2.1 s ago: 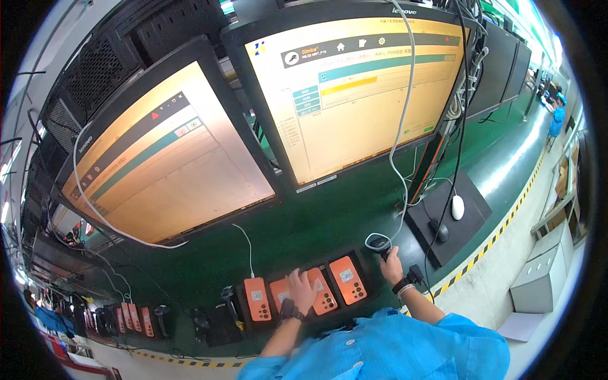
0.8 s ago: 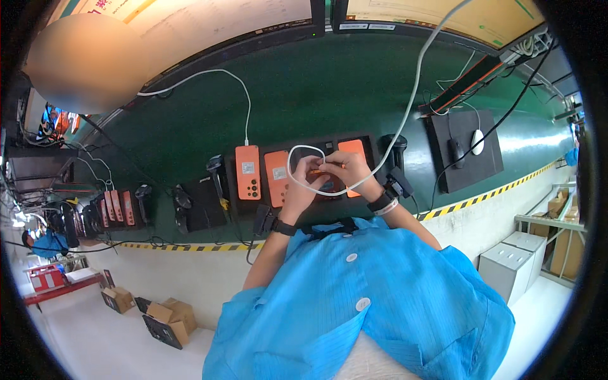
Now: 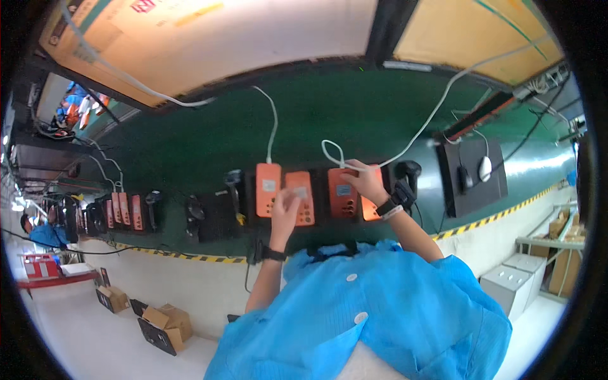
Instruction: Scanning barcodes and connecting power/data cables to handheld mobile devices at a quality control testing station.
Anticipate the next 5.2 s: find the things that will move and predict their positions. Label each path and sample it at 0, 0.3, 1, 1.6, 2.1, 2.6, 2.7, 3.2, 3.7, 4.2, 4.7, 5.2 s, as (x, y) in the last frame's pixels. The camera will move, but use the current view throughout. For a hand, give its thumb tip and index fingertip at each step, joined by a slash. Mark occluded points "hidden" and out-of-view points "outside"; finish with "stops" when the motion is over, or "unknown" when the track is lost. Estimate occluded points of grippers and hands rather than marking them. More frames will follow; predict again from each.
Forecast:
black barcode scanner with yellow tape: (235, 189) (235, 189) (237, 189) (285, 212) (290, 217) (288, 204) (266, 195) (244, 184) (243, 195) stops
white USB cable: (394, 157) (376, 133) stops
white USB cable: (274, 109) (274, 109) (258, 127) (264, 133) (250, 139) (258, 128) (257, 124) (312, 124) (270, 143) (304, 138) (302, 114) (294, 117)
orange phone: (300, 197) (300, 197) (300, 197) (300, 197) (300, 197) (300, 197) (300, 197) (300, 197) (305, 207) (302, 216) (307, 209) (304, 189)
orange phone: (268, 189) (268, 189) (269, 204) stops
left hand: (298, 199)/(294, 192) (255, 220)/(251, 216) (249, 204)/(243, 198) (296, 225)/(292, 225) (295, 223)/(289, 216) (302, 215)/(298, 218) (278, 202)/(269, 204) (257, 189)/(242, 185) (301, 193)/(298, 186) (295, 207)/(293, 199) (277, 245)/(278, 241) (297, 310)/(297, 311)
right hand: (343, 176)/(344, 166) (297, 183)/(298, 167) (273, 172)/(277, 172) (309, 195)/(314, 173) (305, 186)/(306, 174) (310, 190)/(316, 171) (311, 189)/(315, 176) (318, 193)/(328, 186) (327, 195)/(328, 196) (301, 200)/(300, 193) (308, 191)/(308, 184) (272, 236)/(277, 229)

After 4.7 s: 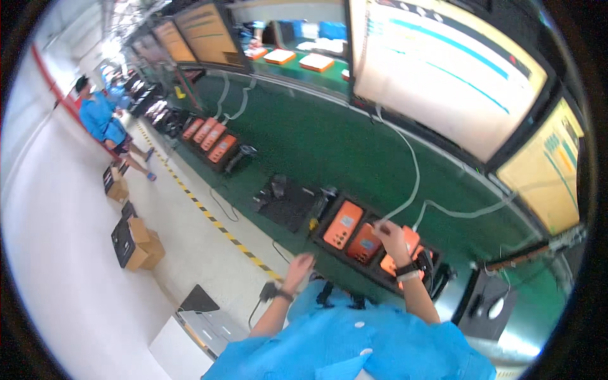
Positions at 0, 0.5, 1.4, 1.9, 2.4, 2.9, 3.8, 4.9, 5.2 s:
orange phone: (365, 243) (373, 230) stops
left hand: (313, 258)/(313, 256) (268, 324)/(266, 325) (227, 271)/(231, 266) (196, 247)/(202, 242) (182, 230)/(189, 229) (173, 218)/(179, 219) (166, 211)/(172, 213) (166, 212)/(172, 215) (172, 217)/(176, 220)
right hand: (374, 231)/(376, 227) (317, 247)/(323, 246) (198, 254)/(201, 250) (209, 183)/(212, 168) (214, 199)/(225, 185) (213, 201)/(229, 184) (221, 201)/(237, 187) (215, 200)/(231, 188) (213, 172)/(216, 178)

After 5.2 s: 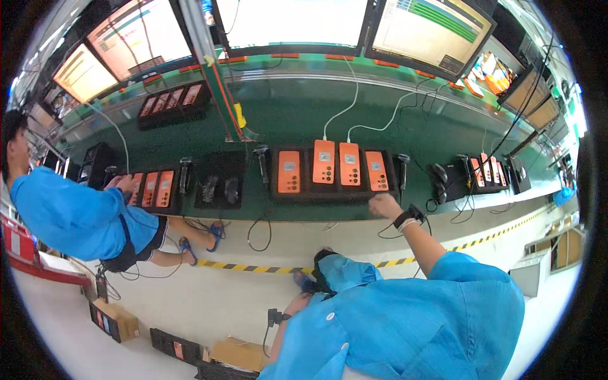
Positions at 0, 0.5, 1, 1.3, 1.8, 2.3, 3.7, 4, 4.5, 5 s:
white USB cable: (388, 124) (389, 124) (395, 132) (405, 122) (418, 122) stops
white USB cable: (351, 104) (351, 104) (351, 104) (351, 104) (351, 104) (351, 104) (351, 104) (349, 103) (348, 87) (387, 66)
left hand: (313, 298)/(314, 296) (314, 265)/(312, 264) (314, 215)/(316, 215) (309, 208)/(310, 207) (309, 203)/(306, 203) (268, 183)/(253, 182) (276, 184)/(269, 183) (278, 184)/(270, 182) (278, 184)/(268, 182) (282, 183)/(273, 182)
right hand: (370, 203)/(371, 208) (343, 146)/(348, 145) (347, 149)/(348, 155) (366, 137)/(365, 139) (368, 164)/(371, 152) (358, 159)/(362, 148) (342, 149)/(343, 145) (323, 147)/(328, 154) (325, 144)/(326, 150) (323, 110)/(318, 111)

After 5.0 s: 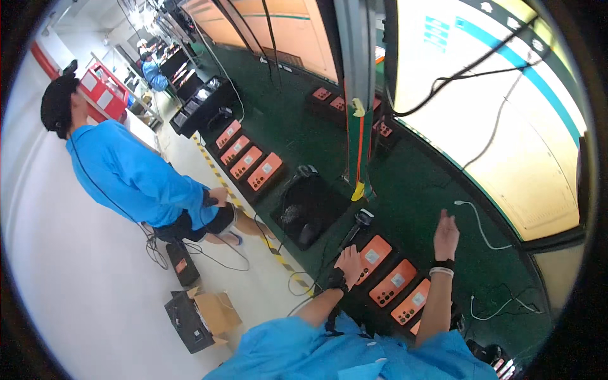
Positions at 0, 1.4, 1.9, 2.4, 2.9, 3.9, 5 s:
black tray of orange phones: (351, 112) (416, 178) (429, 279) (402, 292) stops
orange phone: (383, 128) (451, 209) (470, 317) (441, 325) (441, 325) (428, 316) (437, 331)
orange phone: hidden (384, 150) (389, 231) (369, 259) stops
black barcode scanner: hidden hidden hidden (452, 326) (434, 343) hidden hidden
left hand: (357, 255)/(352, 246) (366, 260)/(356, 245) (354, 229)/(361, 223) (405, 292)/(411, 285) (434, 315)/(451, 290) (431, 310)/(430, 291) (451, 319)/(452, 313)
right hand: (449, 217)/(444, 211) (449, 244)/(456, 239) (451, 341)/(458, 328) (448, 325)/(452, 325) (431, 344)/(427, 347) (458, 291)/(468, 286) (462, 316)/(465, 315)

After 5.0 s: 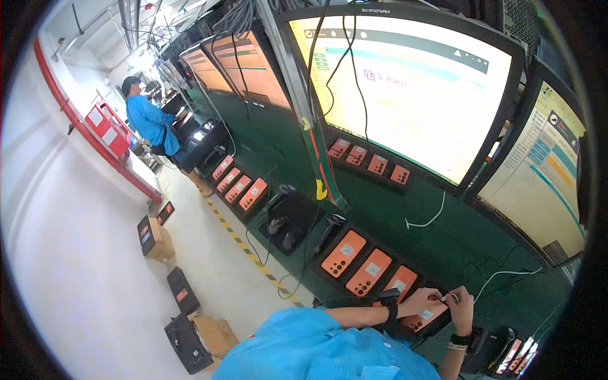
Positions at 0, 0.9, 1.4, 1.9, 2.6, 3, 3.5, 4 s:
white USB cable: (435, 217) (435, 217) (443, 229) (413, 216) (410, 222) (417, 221) (411, 236) (416, 242)
orange phone: (425, 314) (429, 302) (430, 296) stops
black barcode scanner with white label: (332, 228) (332, 228) (332, 228) (333, 230) (330, 255) (337, 251) (338, 231) (335, 225)
left hand: (440, 303)/(440, 298) (443, 289)/(444, 273) (338, 240)/(338, 230) (335, 240)/(333, 234) (327, 267)/(325, 266) (335, 265)/(330, 268) (340, 240)/(332, 237) (356, 245)/(358, 240)
right hand: (449, 297)/(453, 296) (452, 280)/(459, 273) (406, 240)/(414, 233) (377, 241)/(377, 238) (351, 254)/(369, 246) (356, 252)/(370, 242) (339, 260)/(354, 256) (359, 268)/(365, 264)

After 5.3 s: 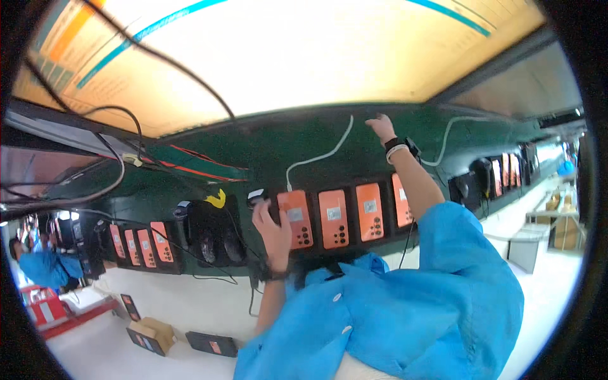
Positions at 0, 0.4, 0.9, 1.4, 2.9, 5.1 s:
black barcode scanner: hidden hidden hidden hidden (523, 168) (523, 185)
white USB cable: hidden hidden hidden hidden (516, 136) (533, 192)
black tray of orange phones: hidden hidden (365, 145) (418, 241) (513, 194) (504, 186)
left hand: (286, 210)/(274, 199) (316, 248)/(311, 242) (332, 162)/(343, 159) (347, 208)/(349, 188) (492, 196)/(485, 189) (514, 178)/(512, 162)
right hand: (370, 124)/(376, 114) (365, 97)/(369, 86) (396, 194)/(401, 175) (410, 316)/(431, 286) (522, 211)/(521, 204) (522, 193)/(524, 188)

